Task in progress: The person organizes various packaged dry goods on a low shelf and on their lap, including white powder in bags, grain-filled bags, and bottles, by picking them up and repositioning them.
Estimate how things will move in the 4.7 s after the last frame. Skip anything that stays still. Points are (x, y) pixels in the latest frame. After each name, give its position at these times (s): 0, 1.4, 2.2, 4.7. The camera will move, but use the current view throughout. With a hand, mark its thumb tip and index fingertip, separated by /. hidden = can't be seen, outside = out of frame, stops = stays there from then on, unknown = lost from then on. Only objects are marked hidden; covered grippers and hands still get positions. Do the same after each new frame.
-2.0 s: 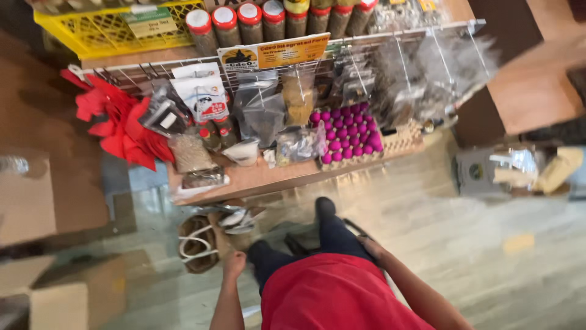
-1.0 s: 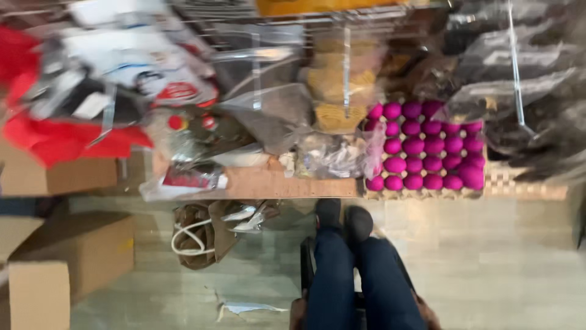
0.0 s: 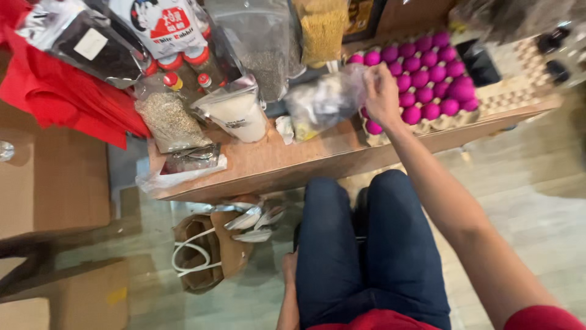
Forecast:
clear plastic bag of scraps: (325, 99) (426, 207) (382, 200) hidden
left hand: (302, 242)/(296, 262) (427, 219)/(425, 230) (356, 197)/(354, 195) (203, 225)/(184, 227)
right hand: (366, 73)/(368, 75) (455, 234)/(458, 222) (393, 222)/(398, 204) (493, 164)/(481, 156)

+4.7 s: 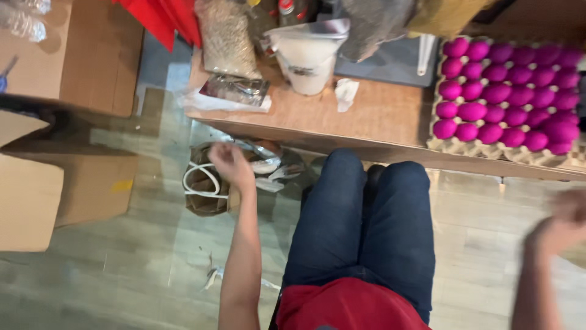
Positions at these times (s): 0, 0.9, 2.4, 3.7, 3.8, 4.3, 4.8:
crumpled white tissue: (346, 93) (346, 91) hidden hidden hidden (371, 199) (359, 135)
white sea salt pouch: (264, 165) (261, 164) (388, 73) (250, 174) (246, 168) (309, 95) (310, 78)
left hand: (234, 146)/(215, 141) (250, 174)/(248, 179) (393, 132)/(383, 97) (249, 204)/(241, 186) (243, 199)/(232, 179) (327, 132)/(306, 100) (313, 113)/(306, 75)
right hand: (557, 204)/(548, 191) (348, 101)/(345, 95) (379, 125)/(382, 95) (298, 243)/(291, 218) (315, 254)/(305, 236) (381, 204)/(376, 197) (338, 139)/(350, 130)

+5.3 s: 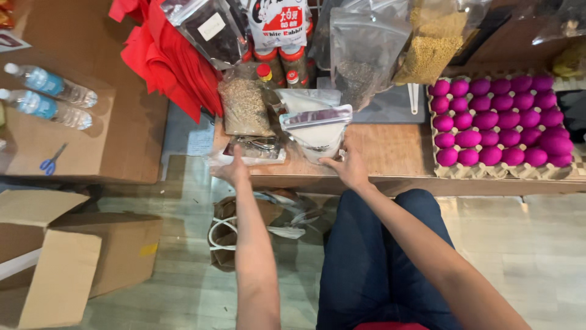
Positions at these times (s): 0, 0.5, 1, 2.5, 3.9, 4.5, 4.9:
crumpled white tissue: (397, 190) (424, 204) (451, 218) (425, 211) hidden (418, 251) (425, 253)
bunch of flat foil and plastic packets: (251, 152) (252, 149) (342, 204) (409, 131) stops
clear labeled bag of grain: (244, 105) (244, 105) (244, 105) (240, 97) (327, 234) (345, 246) (347, 250)
left hand: (240, 142)/(217, 171) (252, 133)/(245, 155) (359, 197)/(334, 196) (262, 115)/(214, 99) (333, 293)/(325, 242) (355, 284)/(332, 232) (355, 279)/(339, 237)
right hand: (312, 164)/(335, 151) (317, 160)/(335, 145) (430, 209)/(445, 199) (413, 206)/(417, 198) (347, 281)/(340, 246) (382, 259)/(381, 255) (390, 259)/(390, 258)

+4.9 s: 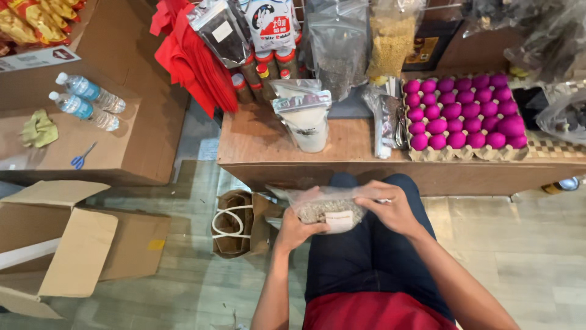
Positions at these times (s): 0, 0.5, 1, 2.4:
crumpled white tissue: (384, 200) hidden hidden (423, 208)
clear labeled bag of grain: (326, 210) (342, 212) (330, 213) (205, 138)
left hand: (330, 230)/(318, 196) (316, 210)/(325, 206) (342, 239)/(306, 211) (240, 163)/(207, 149)
right hand: (357, 207)/(356, 206) (346, 246)/(347, 215) (338, 242)/(339, 215) (405, 208)/(416, 196)

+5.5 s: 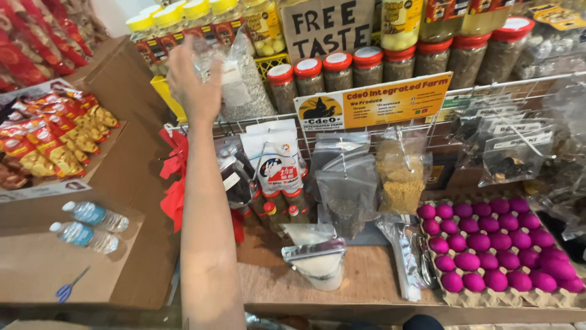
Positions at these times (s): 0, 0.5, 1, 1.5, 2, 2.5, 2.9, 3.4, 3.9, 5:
clear labeled bag of grain: (234, 82) (231, 79) (227, 89) (121, 232) (238, 314) outside outside (224, 241) (240, 231) (240, 229)
left hand: (219, 62)/(192, 41) (231, 101)/(176, 70) (245, 101)/(190, 83) (147, 250)/(75, 267) outside outside outside (240, 262)/(216, 269) (253, 243)/(232, 227) (257, 227)/(221, 222)

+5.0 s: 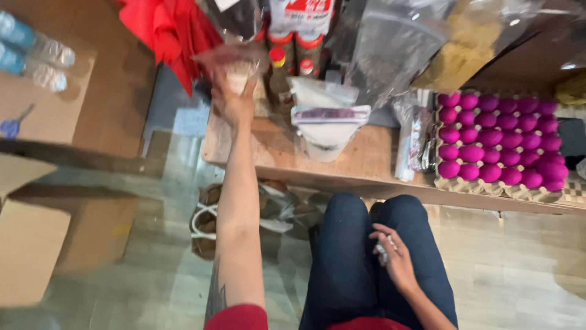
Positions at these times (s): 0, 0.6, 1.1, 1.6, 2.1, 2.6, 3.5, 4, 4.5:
crumpled white tissue: (383, 249) (354, 245) (350, 250) (376, 230) (416, 228) (477, 227) hidden hidden (419, 220)
white sea salt pouch: (276, 225) (276, 225) (276, 224) (291, 247) (389, 245) (371, 233) (380, 246) (356, 236) (339, 221)
clear labeled bag of grain: (235, 72) (248, 90) stops
left hand: (257, 75)/(210, 57) (236, 168)/(213, 168) (277, 234)/(274, 219) (290, 250)/(286, 258) (368, 270)/(309, 201) (388, 286)/(366, 240) (394, 295)/(365, 238) (358, 272)/(347, 238) (318, 252)/(329, 239)
right hand: (382, 241)/(376, 231) (352, 257)/(336, 236) (354, 251)/(334, 254) (362, 238)/(359, 222) (383, 289)/(385, 278) (469, 241)/(483, 215) (376, 296)/(368, 287) (436, 255)/(427, 240) (438, 239)/(425, 215)

